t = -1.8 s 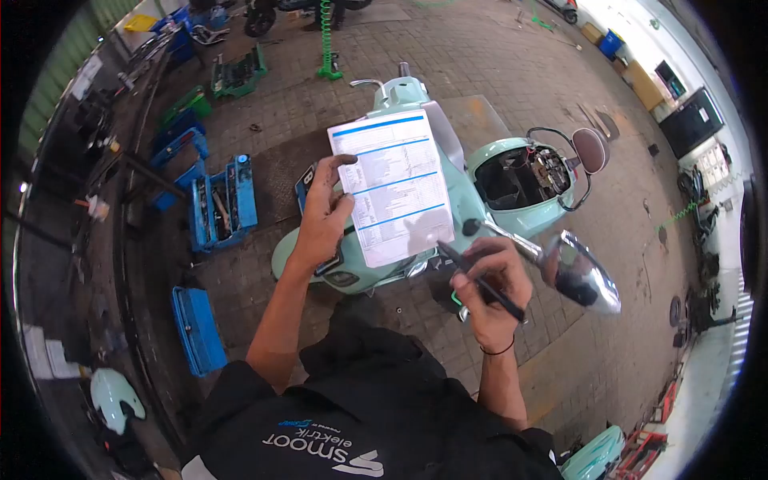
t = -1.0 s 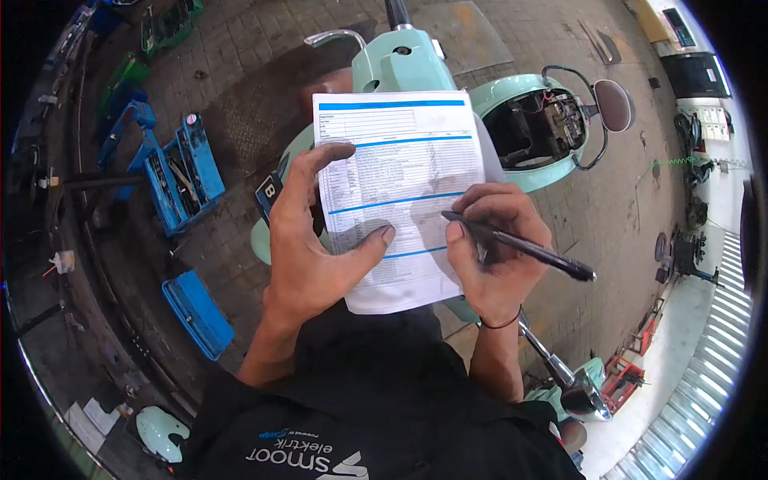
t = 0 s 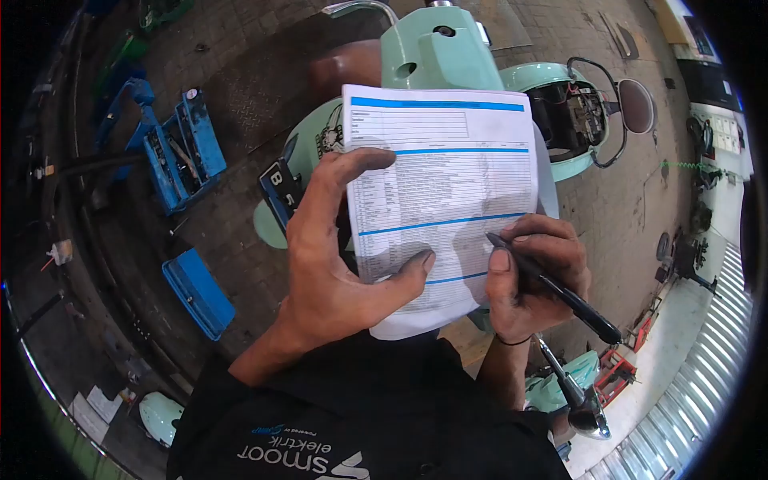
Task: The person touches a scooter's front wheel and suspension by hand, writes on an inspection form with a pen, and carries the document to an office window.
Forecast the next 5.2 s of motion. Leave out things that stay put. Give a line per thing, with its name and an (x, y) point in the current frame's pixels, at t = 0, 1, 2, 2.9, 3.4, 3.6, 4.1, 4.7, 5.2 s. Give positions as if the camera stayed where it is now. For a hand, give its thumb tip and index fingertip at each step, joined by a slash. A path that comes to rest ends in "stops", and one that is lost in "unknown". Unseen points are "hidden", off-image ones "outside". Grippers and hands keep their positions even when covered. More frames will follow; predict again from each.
white inspection form with blue stripes: (439, 214) (441, 231) (376, 358) (372, 319) (368, 308) (354, 290) (346, 257) (352, 261) (352, 263)
black pen: (554, 288) (559, 285) (400, 340) (386, 315) (376, 306) (363, 283) (355, 257) (362, 267) (364, 268)
left hand: (415, 261)/(379, 151) (418, 252)/(384, 153) (370, 370)/(359, 357) (366, 336)/(373, 342) (358, 315)/(356, 316) (321, 265)/(315, 260) (320, 233)/(312, 222) (323, 231)/(310, 229) (292, 242)/(300, 230)
right hand: (490, 251)/(521, 238) (498, 242)/(525, 239) (391, 340)/(392, 333) (380, 313)/(377, 307) (373, 299)/(372, 296) (358, 280)/(357, 277) (351, 251)/(349, 246) (359, 259)/(359, 256) (360, 261)/(360, 257)

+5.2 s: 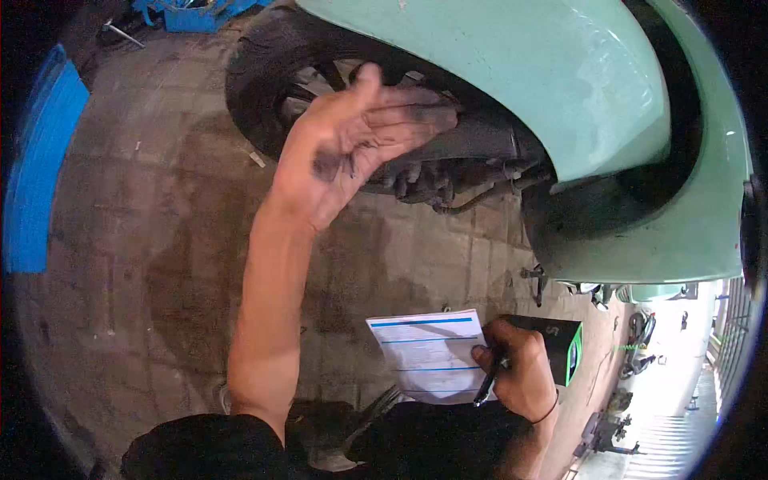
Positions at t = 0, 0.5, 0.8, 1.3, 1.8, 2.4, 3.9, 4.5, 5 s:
white inspection form with blue stripes: (432, 356) (435, 377) (435, 386) (435, 391) (433, 383) (424, 365) (435, 378) (433, 388) (424, 376)
black pen: (488, 378) (496, 401) (494, 412) (492, 412) (488, 406) (480, 398) (490, 411) (487, 418) (475, 398)
left hand: (396, 86)/(431, 102) (337, 74)/(452, 111) (353, 78)/(464, 102) (536, 159)/(534, 114) (541, 157)/(539, 119) (514, 159)/(506, 114) (543, 157)/(532, 117) (536, 144)/(539, 107) (544, 161)/(533, 117)
right hand: (481, 354)/(485, 340) (487, 376)/(494, 363) (491, 385)/(497, 372) (485, 388)/(493, 376) (479, 381)/(485, 368) (475, 370)/(479, 358) (484, 381)/(487, 368) (480, 388)/(488, 377) (467, 372)/(469, 361)

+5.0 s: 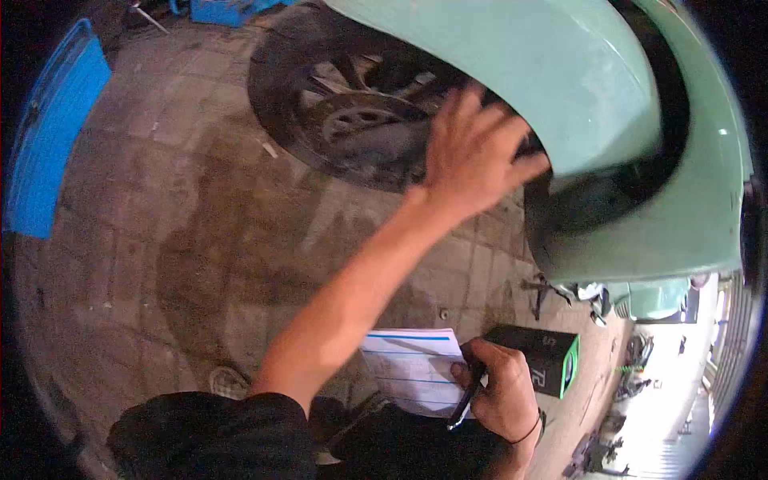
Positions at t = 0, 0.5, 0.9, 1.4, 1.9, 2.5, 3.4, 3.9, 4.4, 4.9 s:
white inspection form with blue stripes: (414, 371) (282, 312) hidden outside outside hidden hidden hidden hidden hidden
black pen: (466, 397) (349, 347) outside outside outside hidden hidden hidden hidden hidden
left hand: (543, 160)/(533, 117) (253, 137)/(245, 118) unknown
right hand: (459, 370)/(461, 358) (335, 323)/(338, 306) outside outside outside unknown

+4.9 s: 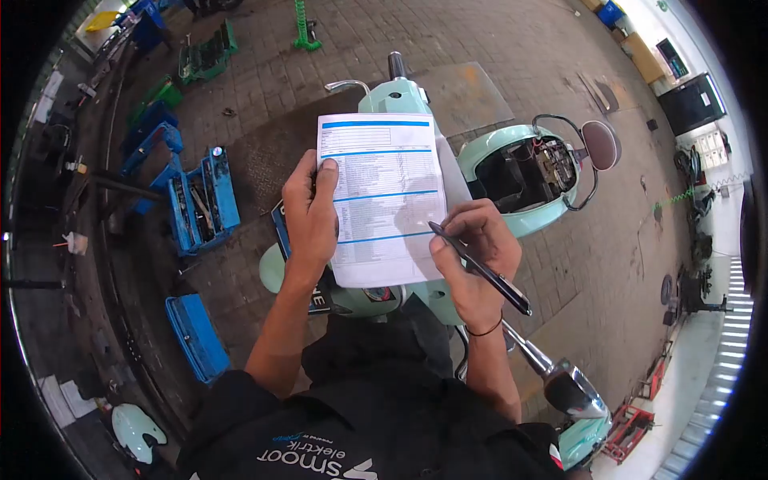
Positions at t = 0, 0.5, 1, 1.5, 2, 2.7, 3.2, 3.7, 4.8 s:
white inspection form with blue stripes: (382, 199) (377, 189) (372, 183) stops
black pen: (481, 269) (453, 237) (451, 225) (449, 228) (457, 225) (460, 225) (458, 229) stops
left hand: (334, 159)/(347, 167) (374, 211)/(310, 141) (375, 209)/(316, 139) stops
right hand: (436, 241)/(451, 229) (413, 213)/(424, 199) (409, 210)/(420, 196) (407, 212)/(419, 196) (415, 211)/(426, 195) (417, 211)/(430, 196) stops

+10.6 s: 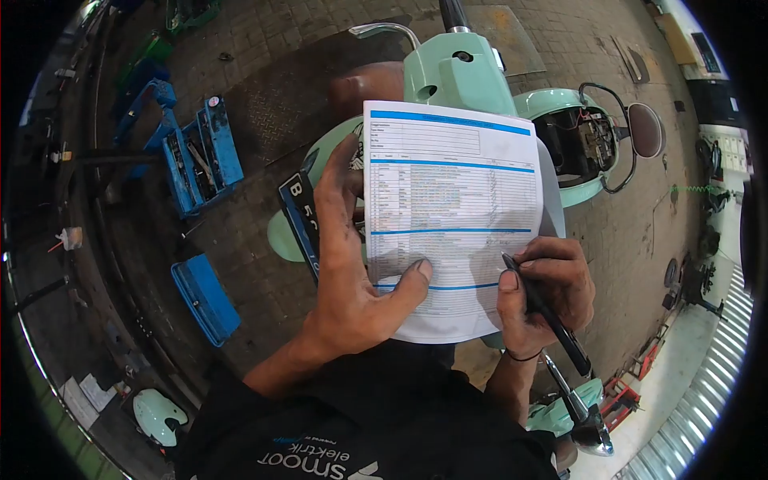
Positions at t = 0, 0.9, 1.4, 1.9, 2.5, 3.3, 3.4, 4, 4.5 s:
white inspection form with blue stripes: (450, 224) (441, 248) (309, 397) (340, 427) (347, 463) (580, 373) (592, 356) (603, 305) (618, 253)
black pen: (546, 313) (555, 323) (447, 407) (357, 409) (383, 473) (566, 388) (579, 374) (602, 315) (623, 270)
left hand: (425, 270)/(355, 140) (419, 282)/(353, 181) (327, 407)/(283, 381) (334, 437)/(311, 427) (401, 423)/(393, 406) (562, 370)/(549, 368) (581, 361)/(575, 366) (564, 263)/(557, 257) (610, 250)/(604, 250)
right hand: (503, 272)/(530, 260) (511, 274)/(531, 265) (426, 390)/(413, 363) (343, 411)/(347, 407) (370, 465)/(369, 463) (573, 378)/(574, 378) (586, 364)/(587, 364) (604, 311)/(603, 314) (623, 260)/(617, 263)

